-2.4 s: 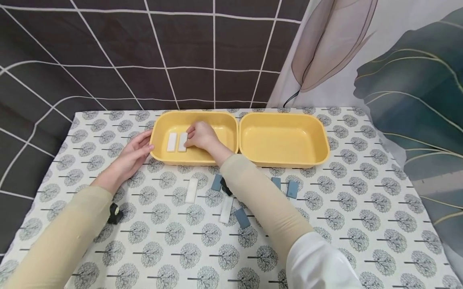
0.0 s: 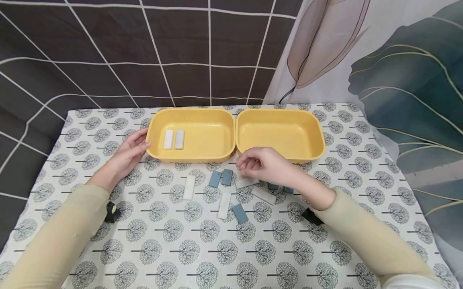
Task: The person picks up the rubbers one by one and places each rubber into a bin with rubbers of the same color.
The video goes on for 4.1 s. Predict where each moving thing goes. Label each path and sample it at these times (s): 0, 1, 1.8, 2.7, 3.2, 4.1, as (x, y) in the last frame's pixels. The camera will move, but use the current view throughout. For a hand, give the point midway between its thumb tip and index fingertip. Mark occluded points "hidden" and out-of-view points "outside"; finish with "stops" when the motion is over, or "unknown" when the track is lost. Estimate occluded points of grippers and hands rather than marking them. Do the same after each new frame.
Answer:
right hand: (244, 170) (261, 189) (262, 193) (260, 195) stops

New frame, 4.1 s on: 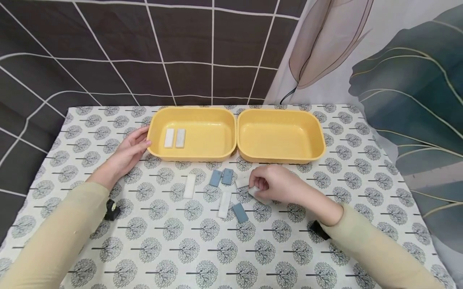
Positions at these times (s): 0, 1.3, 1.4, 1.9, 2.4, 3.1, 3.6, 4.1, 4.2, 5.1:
white rectangular rubber: (259, 195) (228, 176) (227, 174) (218, 165) (211, 153) (202, 140) (197, 140) (193, 139) stops
right hand: (257, 193) (227, 170) (225, 168) (216, 157) (209, 144) (203, 131) (199, 131) (196, 131) (196, 130) (194, 127)

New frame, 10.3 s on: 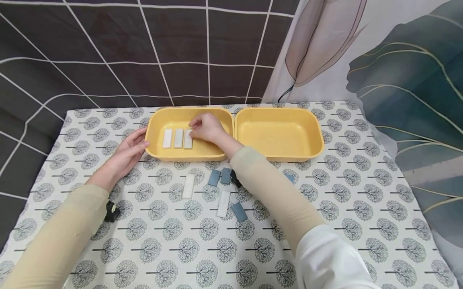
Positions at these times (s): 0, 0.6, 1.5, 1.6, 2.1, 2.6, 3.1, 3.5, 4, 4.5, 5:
right hand: (191, 130) (195, 134) (226, 153) (228, 156) (236, 170) (240, 181) (241, 183) stops

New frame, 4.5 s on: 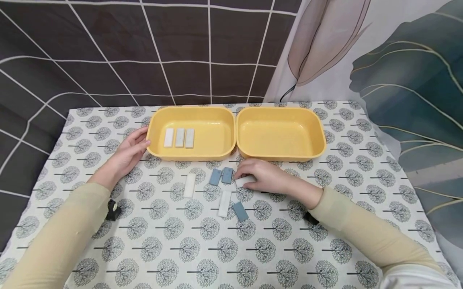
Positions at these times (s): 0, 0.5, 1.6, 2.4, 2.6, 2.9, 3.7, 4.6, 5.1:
white rectangular rubber: (245, 181) (245, 182) (243, 183) (238, 169) (234, 163) (227, 153) (215, 136) (206, 135) (203, 136)
right hand: (241, 184) (241, 185) (240, 187) (235, 167) (231, 158) (224, 146) (214, 127) (206, 125) (203, 126)

